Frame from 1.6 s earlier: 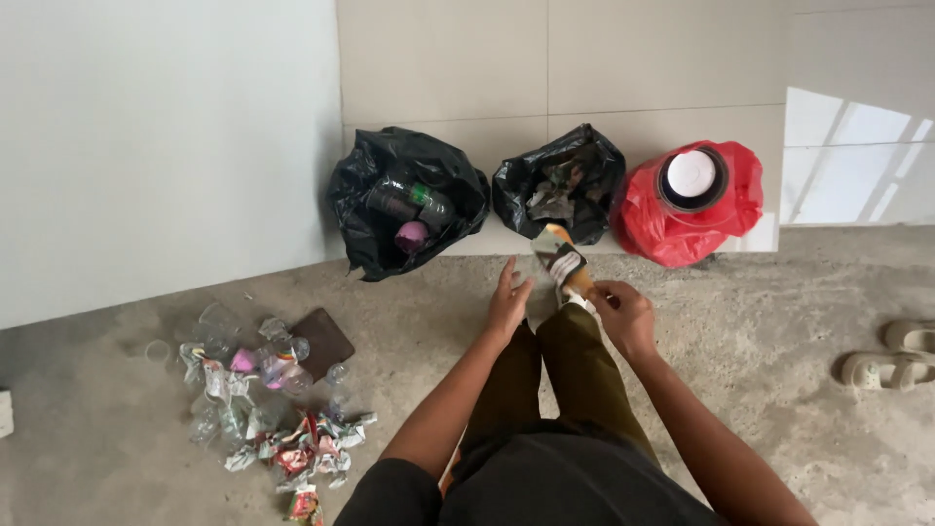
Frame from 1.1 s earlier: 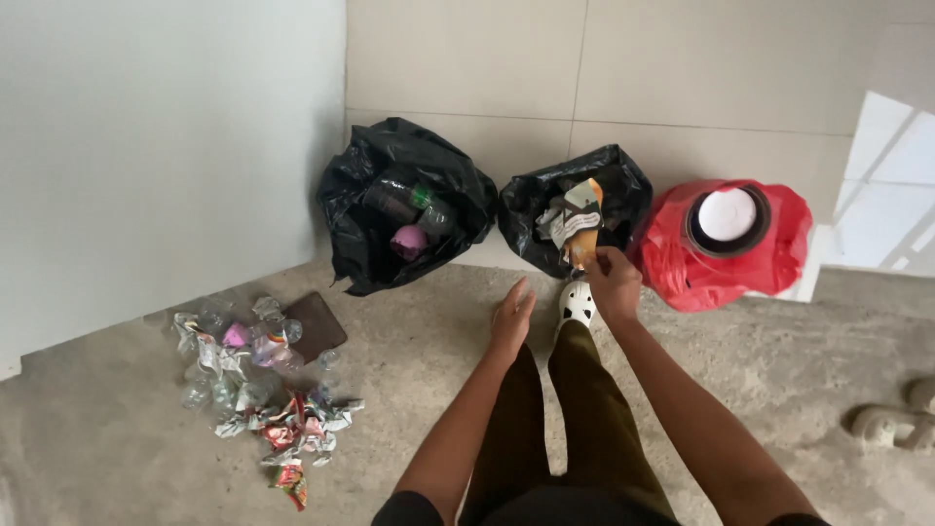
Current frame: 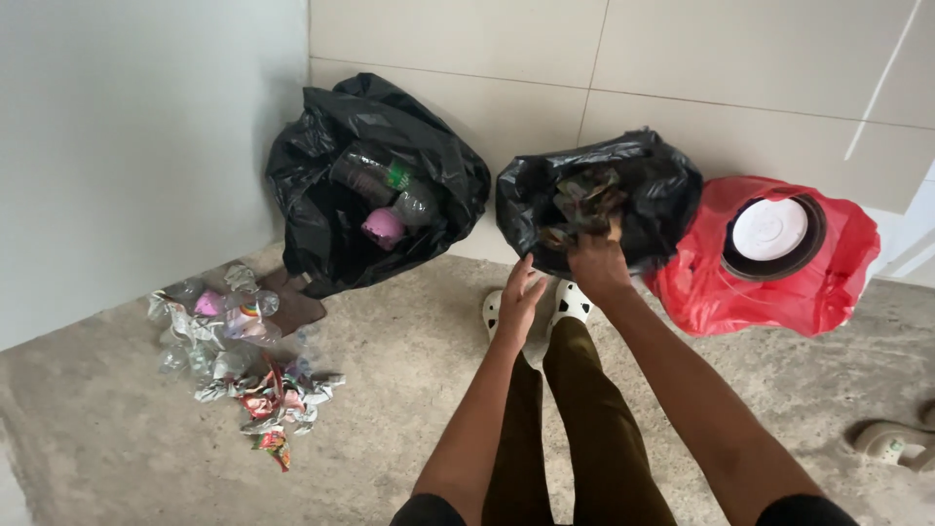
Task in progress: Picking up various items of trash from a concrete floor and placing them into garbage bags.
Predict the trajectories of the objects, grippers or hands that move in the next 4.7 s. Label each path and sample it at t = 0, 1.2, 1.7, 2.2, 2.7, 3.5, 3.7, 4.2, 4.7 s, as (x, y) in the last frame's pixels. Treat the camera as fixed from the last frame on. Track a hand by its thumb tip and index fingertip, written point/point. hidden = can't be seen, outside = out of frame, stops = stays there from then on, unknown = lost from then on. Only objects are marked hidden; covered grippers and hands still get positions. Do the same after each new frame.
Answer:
orange, black and white paper wrapper: (590, 207) (565, 281) (565, 281) (565, 281) (565, 281) hidden hidden hidden hidden
left hand: (543, 277)/(531, 254) (552, 334)/(539, 308) (537, 385)/(530, 351) (454, 463)/(453, 429) outside outside outside outside/(303, 521) (324, 470)/(332, 462)
right hand: (580, 258)/(579, 253) (580, 335)/(577, 310) (552, 381)/(549, 349) (525, 431)/(517, 401) (401, 516)/(391, 484) outside/(296, 508) (291, 523)/(286, 498) (286, 462)/(280, 443) (318, 417)/(314, 405)

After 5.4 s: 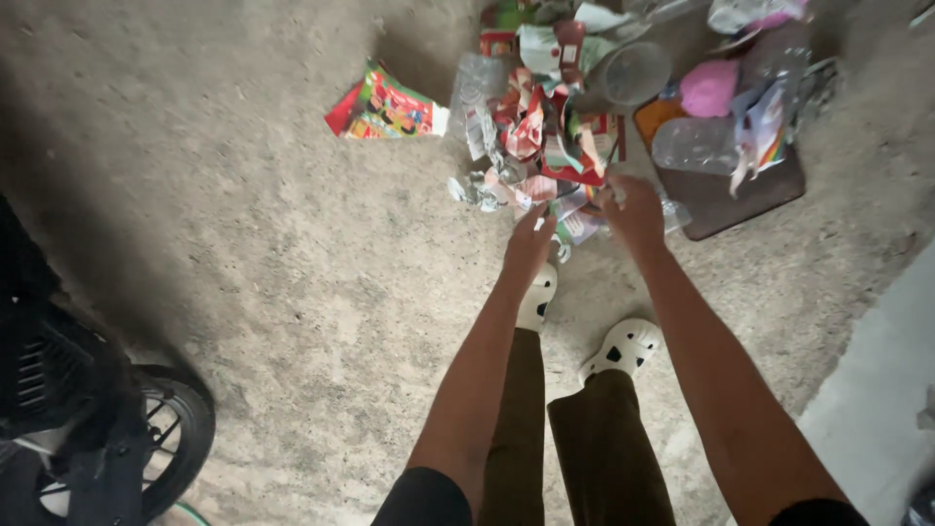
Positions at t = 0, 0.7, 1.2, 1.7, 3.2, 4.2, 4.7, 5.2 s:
red and green crumpled paper wrapper: (571, 146) (555, 144) (568, 171) (613, 209) hidden outside outside outside
left hand: (553, 218)/(544, 204) (547, 208)/(547, 195) (554, 192)/(530, 170) (582, 212)/(545, 181) outside outside outside outside
right hand: (607, 199)/(613, 178) (575, 202)/(578, 171) (583, 212)/(585, 200) (615, 253)/(616, 238) outside outside outside outside

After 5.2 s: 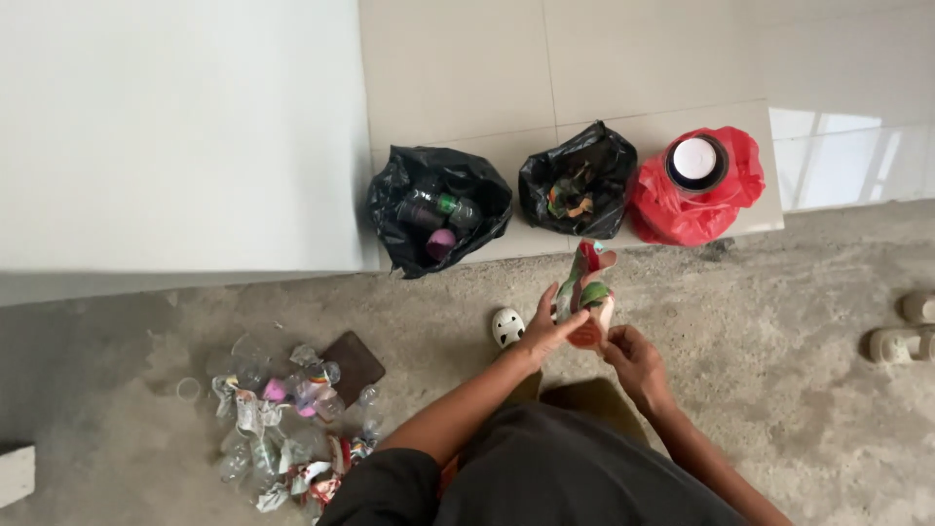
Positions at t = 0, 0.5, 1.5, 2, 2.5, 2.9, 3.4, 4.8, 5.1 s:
red and green crumpled paper wrapper: (587, 295) (605, 250) (565, 224) (563, 227) (564, 224) (556, 224) (561, 247) hidden hidden
smaller black garbage bag: (577, 183) (577, 183) (577, 183) (573, 217) (566, 219) (564, 220) (574, 240) (528, 347) (528, 347)
left hand: (586, 313)/(556, 283) (599, 272)/(577, 251) (550, 244)/(541, 237) (552, 256)/(539, 242) (558, 251)/(539, 239) (567, 249)/(562, 248) (572, 284)/(569, 280) outside outside
right hand: (605, 343)/(604, 342) (612, 291)/(611, 289) (598, 258)/(601, 245) (591, 260)/(595, 232) (616, 273)/(610, 269) (615, 271)/(611, 267) (609, 294)/(612, 284) outside/(435, 516) outside

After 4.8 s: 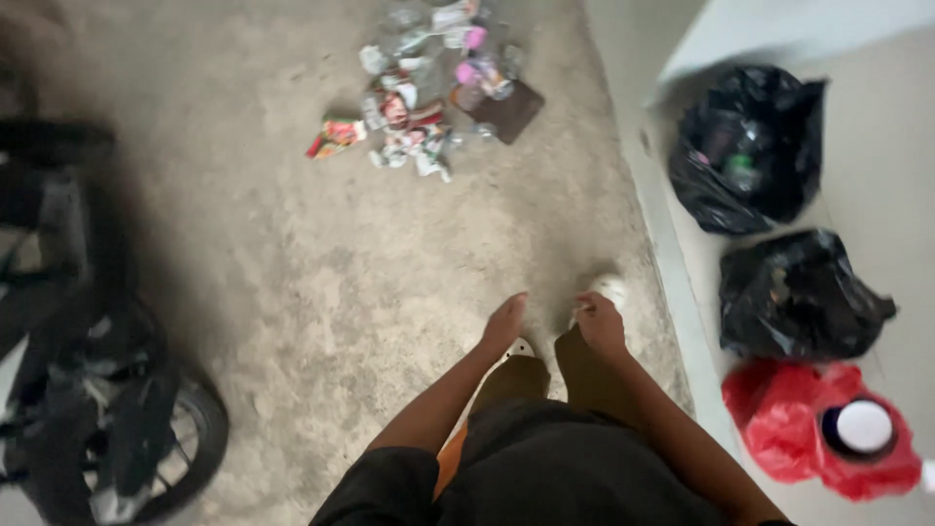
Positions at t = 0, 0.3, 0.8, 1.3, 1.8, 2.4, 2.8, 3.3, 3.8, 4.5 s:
crumpled grey-white printed paper: hidden hidden (360, 161) (360, 161) (360, 161) (360, 161) (360, 161) (360, 161) (360, 167) (350, 121)
left hand: (522, 296)/(526, 292) (474, 299)/(480, 293) (453, 275)/(457, 273) (440, 254)/(442, 251) (420, 242)/(425, 240) (402, 212)/(407, 214) (398, 214)/(404, 219) (401, 225)/(411, 224) (413, 234)/(416, 237) (401, 176)/(397, 180)
right hand: (576, 309)/(579, 293) (554, 299)/(552, 285) (532, 255)/(528, 242) (528, 214)/(525, 205) (512, 219)/(513, 212) (449, 193)/(447, 188) (428, 195)/(422, 189) (417, 219)/(406, 207) (417, 204)/(414, 202) (418, 167)/(418, 166)

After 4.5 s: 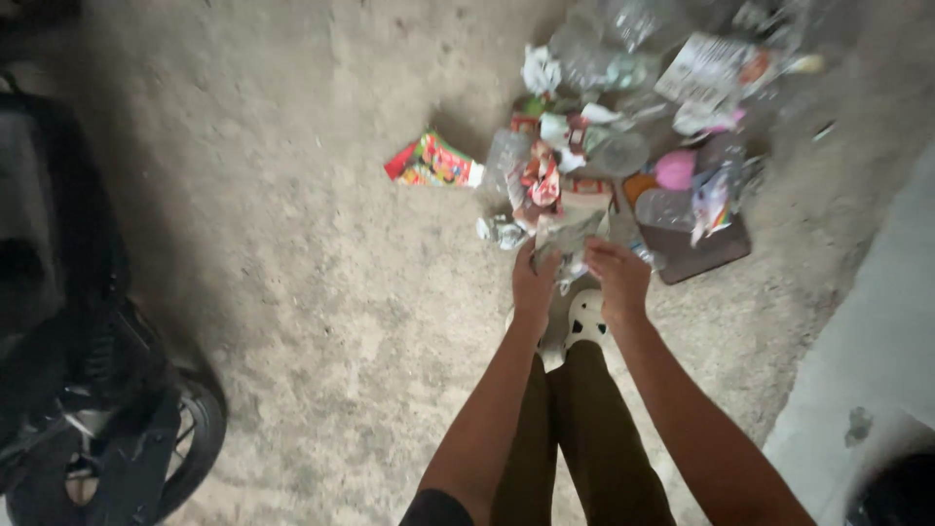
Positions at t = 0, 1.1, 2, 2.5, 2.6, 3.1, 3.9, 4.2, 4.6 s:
crumpled grey-white printed paper: (571, 234) outside outside outside outside outside outside outside outside
left hand: (557, 254)/(543, 237) (690, 441)/(679, 369) outside outside outside outside outside outside outside
right hand: (593, 252)/(592, 242) (838, 492)/(837, 451) outside outside outside outside outside outside outside

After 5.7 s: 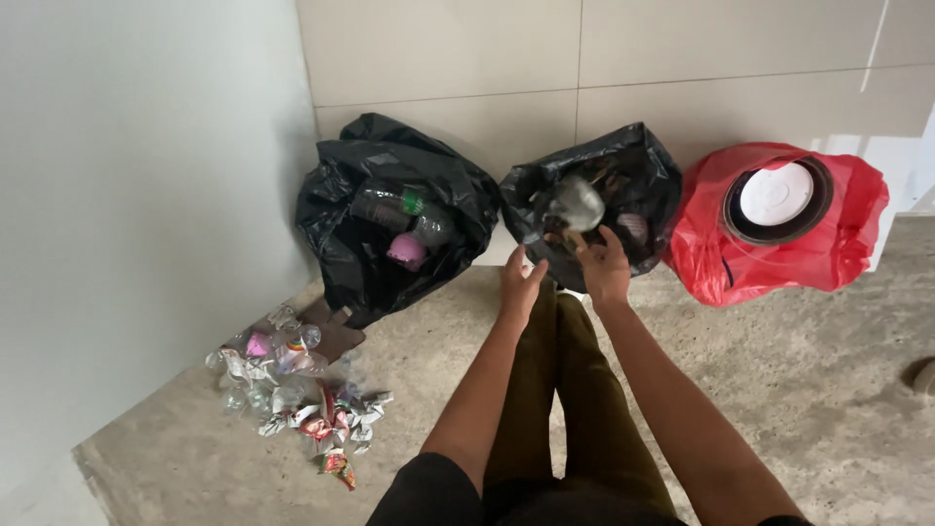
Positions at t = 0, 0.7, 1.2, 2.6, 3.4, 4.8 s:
crumpled grey-white printed paper: (579, 203) (600, 295) (600, 295) (600, 295) hidden hidden
left hand: (546, 260)/(522, 244) (556, 282)/(543, 262) (514, 385)/(508, 360) outside outside outside
right hand: (579, 246)/(602, 227) (577, 279)/(589, 255) (575, 369)/(585, 342) outside outside outside/(415, 511)

